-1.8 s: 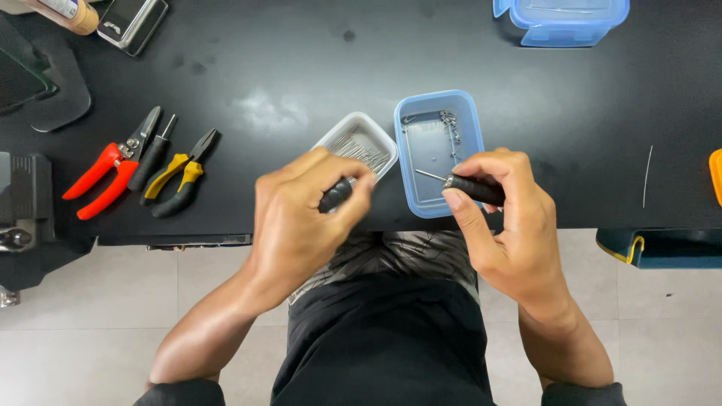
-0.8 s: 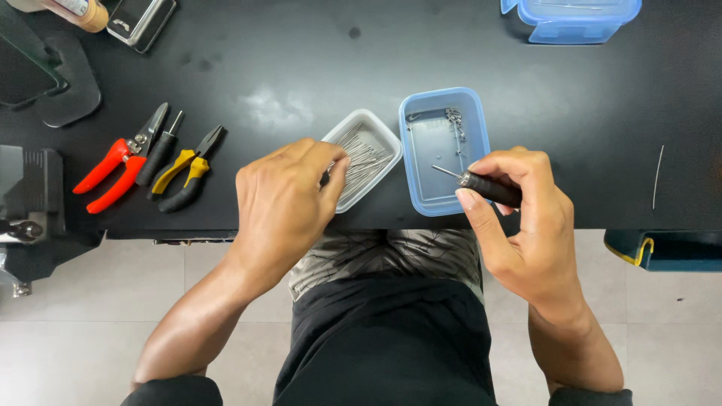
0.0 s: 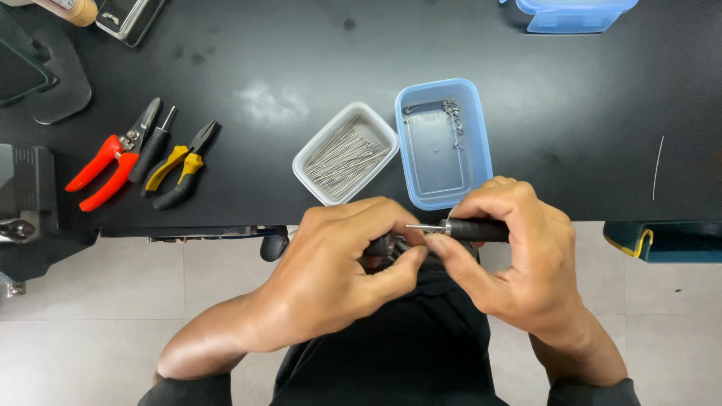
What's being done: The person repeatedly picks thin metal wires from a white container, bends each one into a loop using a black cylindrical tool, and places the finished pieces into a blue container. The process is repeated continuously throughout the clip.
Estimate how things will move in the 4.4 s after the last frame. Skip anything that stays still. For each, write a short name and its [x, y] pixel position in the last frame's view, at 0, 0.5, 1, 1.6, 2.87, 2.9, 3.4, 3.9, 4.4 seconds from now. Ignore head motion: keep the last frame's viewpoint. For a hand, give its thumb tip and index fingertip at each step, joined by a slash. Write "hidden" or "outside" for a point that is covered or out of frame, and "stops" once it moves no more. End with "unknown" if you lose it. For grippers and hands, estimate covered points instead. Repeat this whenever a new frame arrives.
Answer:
black-handled tool with metal pin: [472, 230] [475, 239] [495, 242] [487, 249] [496, 255] [493, 258] [496, 255] [520, 197] [496, 190]
black cylindrical bending tool: [381, 245] [426, 231] [440, 237] [440, 254] [435, 259] [436, 264] [431, 252] [365, 190] [375, 202]
thin metal wire: [430, 241] [445, 230] [462, 218] [456, 284] [464, 281] [459, 280] [454, 267] [451, 175] hidden
left hand: [415, 250]/[410, 247] [412, 197]/[396, 266] [436, 263]/[436, 224] [434, 261]/[451, 239] [434, 278]/[446, 250] [433, 278]/[450, 251] [435, 276]/[449, 234] [377, 208]/[374, 179] [346, 154]/[337, 164]
right hand: [430, 236]/[465, 215] [447, 233]/[464, 220] [469, 256]/[472, 201] [481, 255]/[446, 223] [480, 271]/[460, 218] [481, 271]/[452, 211] [474, 269]/[482, 238] [500, 199]/[505, 185] [476, 191]/[483, 179]

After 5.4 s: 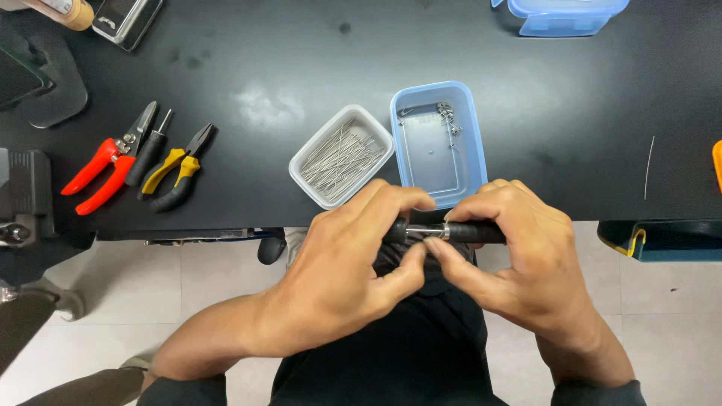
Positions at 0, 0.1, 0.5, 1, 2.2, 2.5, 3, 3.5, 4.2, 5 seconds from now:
black-handled tool with metal pin: [469, 232] [467, 232] [486, 237] hidden [489, 259] [491, 259] [495, 259] [508, 197] [461, 184] [468, 240]
black cylindrical bending tool: [395, 230] [412, 234] [446, 234] [425, 233] [433, 263] [434, 272] [429, 256] [389, 234] [342, 209] [380, 253]
thin metal wire: hidden hidden [458, 211] [441, 212] [458, 278] [453, 241] [456, 267] hidden hidden hidden
thin metal wire: hidden hidden hidden hidden hidden hidden hidden hidden [397, 193] [433, 247]
left hand: [417, 252]/[428, 209] [415, 254]/[438, 193] [435, 232]/[423, 243] [419, 234]/[405, 270] [437, 273]/[449, 249] [433, 252]/[408, 298] [436, 281]/[451, 241] [339, 156]/[324, 166] [387, 196]/[383, 204] [427, 256]/[421, 249]
right hand: [430, 238]/[459, 219] [436, 239]/[457, 221] [464, 235]/[478, 223] [464, 255]/[432, 238] [481, 272]/[447, 220] [484, 267]/[456, 260] [485, 272]/[476, 242] [487, 197]/[496, 186] [438, 199]/[459, 170] [443, 250]/[457, 225]

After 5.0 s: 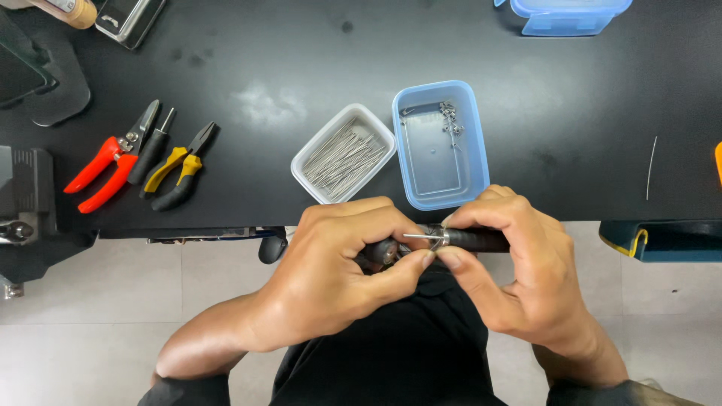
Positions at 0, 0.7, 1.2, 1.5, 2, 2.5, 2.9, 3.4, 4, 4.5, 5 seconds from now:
black-handled tool with metal pin: [469, 239] [494, 244] [498, 252] [495, 256] [491, 263] [487, 270] [498, 259] [511, 198] [459, 212] [469, 234] [491, 236]
black cylindrical bending tool: [381, 251] [437, 247] [438, 254] [431, 271] [435, 267] [434, 258] [431, 257] [399, 240] [367, 224] [406, 237] [438, 231]
thin metal wire: [434, 246] [472, 256] [479, 276] [443, 239] [453, 239] [454, 256] [455, 268] hidden hidden hidden hidden
thin metal wire: hidden hidden hidden hidden hidden hidden hidden hidden [412, 243] [443, 222] [477, 200]
left hand: [429, 255]/[422, 248] [434, 266]/[445, 235] [444, 282]/[439, 245] [424, 251]/[407, 289] [426, 246]/[393, 297] [444, 274]/[448, 262] [440, 279]/[456, 244] [345, 164]/[326, 164] [420, 224]/[420, 229] [415, 259]/[433, 202] [437, 249]/[442, 225]
right hand: [445, 249]/[458, 224] [472, 262]/[454, 196] [482, 269]/[467, 218] [480, 269]/[450, 254] [485, 268]/[460, 258] [494, 282]/[476, 256] [487, 270]/[479, 242] [490, 198]/[499, 187] [439, 222]/[451, 198] [432, 241]/[459, 221] [463, 243]/[480, 218]

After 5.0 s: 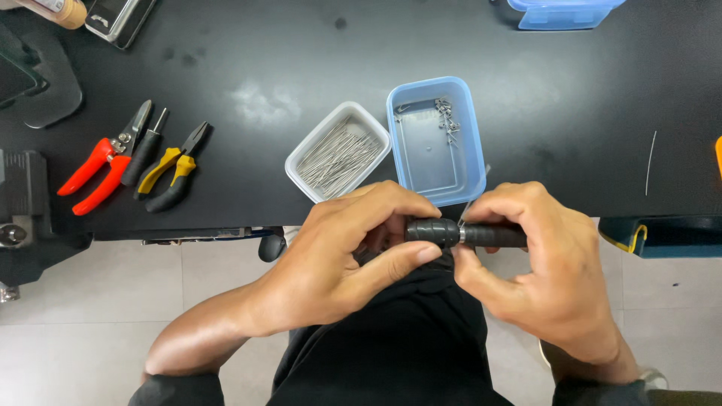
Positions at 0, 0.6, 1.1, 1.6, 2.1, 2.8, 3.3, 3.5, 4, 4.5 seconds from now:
black-handled tool with metal pin: [487, 235] [492, 246] [489, 249] [483, 251] [494, 254] [523, 194] [467, 182] [463, 196] [468, 232] [483, 237]
black cylindrical bending tool: [432, 231] [431, 250] [431, 258] [430, 258] [425, 255] [369, 231] [334, 216] [353, 235] [383, 237] [439, 236]
thin metal wire: [473, 198] [470, 276] [461, 285] [453, 273] [451, 268] hidden hidden hidden hidden hidden
thin metal wire: hidden hidden hidden hidden hidden hidden [396, 185] [416, 205] [437, 203] [457, 200]
left hand: [431, 250]/[436, 225] [438, 278]/[436, 240] [434, 280]/[439, 247] [427, 269]/[442, 241] [430, 278]/[449, 238] [340, 170]/[333, 147] [378, 194]/[380, 202] [399, 215]/[398, 223] [412, 251]/[418, 221] [426, 235]/[415, 246]
right hand: [460, 242]/[476, 217] [474, 259]/[459, 210] [475, 264]/[452, 201] [477, 260]/[439, 212] [476, 268]/[479, 240] [503, 193]/[510, 183] [447, 188]/[461, 163] [440, 206]/[457, 177] [430, 239]/[457, 218] [460, 239]/[475, 224]

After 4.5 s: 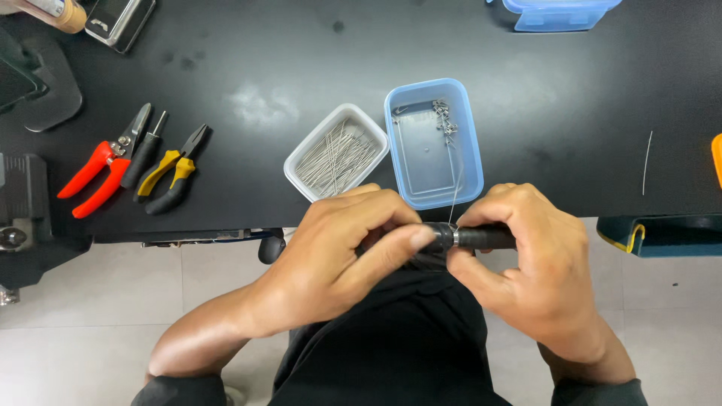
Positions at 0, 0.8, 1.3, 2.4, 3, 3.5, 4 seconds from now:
black-handled tool with metal pin: [481, 237] [472, 255] hidden [491, 259] [508, 189] [473, 182] [451, 218]
black cylindrical bending tool: [437, 236] [424, 260] [417, 269] [422, 264] [358, 207] [321, 175] [360, 231]
thin metal wire: [455, 201] [444, 289] hidden [450, 274] hidden hidden hidden
left hand: [424, 235]/[413, 246] [432, 288]/[440, 234] [430, 310]/[432, 222] [430, 288]/[443, 248] [327, 151]/[319, 162] [340, 153]/[332, 161] [412, 233]/[406, 235]
right hand: [458, 239]/[473, 225] [471, 263]/[436, 226] [474, 266]/[438, 252] [476, 271]/[470, 246] [487, 188]/[493, 178] [454, 186]/[460, 169] [436, 230]/[441, 205]

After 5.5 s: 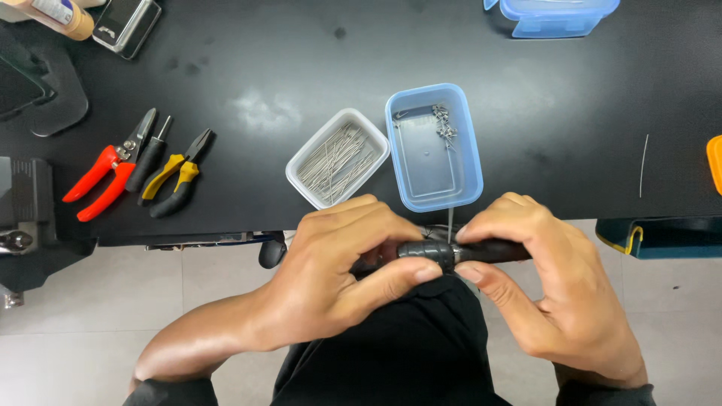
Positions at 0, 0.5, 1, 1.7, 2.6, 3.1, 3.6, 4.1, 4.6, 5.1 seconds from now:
black-handled tool with metal pin: [489, 251] [491, 255] [491, 260] [492, 262] [487, 188] [457, 204] [459, 235] [483, 235] [481, 246] [481, 246]
black cylindrical bending tool: [425, 254] [429, 255] [427, 262] [424, 263] [374, 245] [351, 237] [390, 234] [428, 232] [421, 250] [420, 249]
thin metal wire: [450, 224] [455, 248] [460, 271] [456, 263] hidden hidden hidden hidden hidden hidden
thin metal wire: hidden hidden hidden hidden hidden [413, 220] [438, 220] [463, 220] [446, 223] [456, 267]
left hand: [430, 271]/[422, 248] [429, 279]/[428, 253] [429, 291]/[430, 247] [430, 284]/[446, 249] [331, 152]/[318, 178] [404, 230]/[399, 240] [408, 254]/[418, 189] [425, 253]/[433, 221] [423, 260]/[413, 245] [421, 271]/[422, 241]
right hand: [463, 266]/[465, 237] [470, 268]/[463, 235] [472, 276]/[463, 237] [477, 270]/[474, 248] [467, 188]/[474, 177] [438, 215]/[447, 190] [421, 241]/[451, 225] [455, 249]/[459, 209] [455, 261]/[459, 231] [463, 261]/[448, 224]

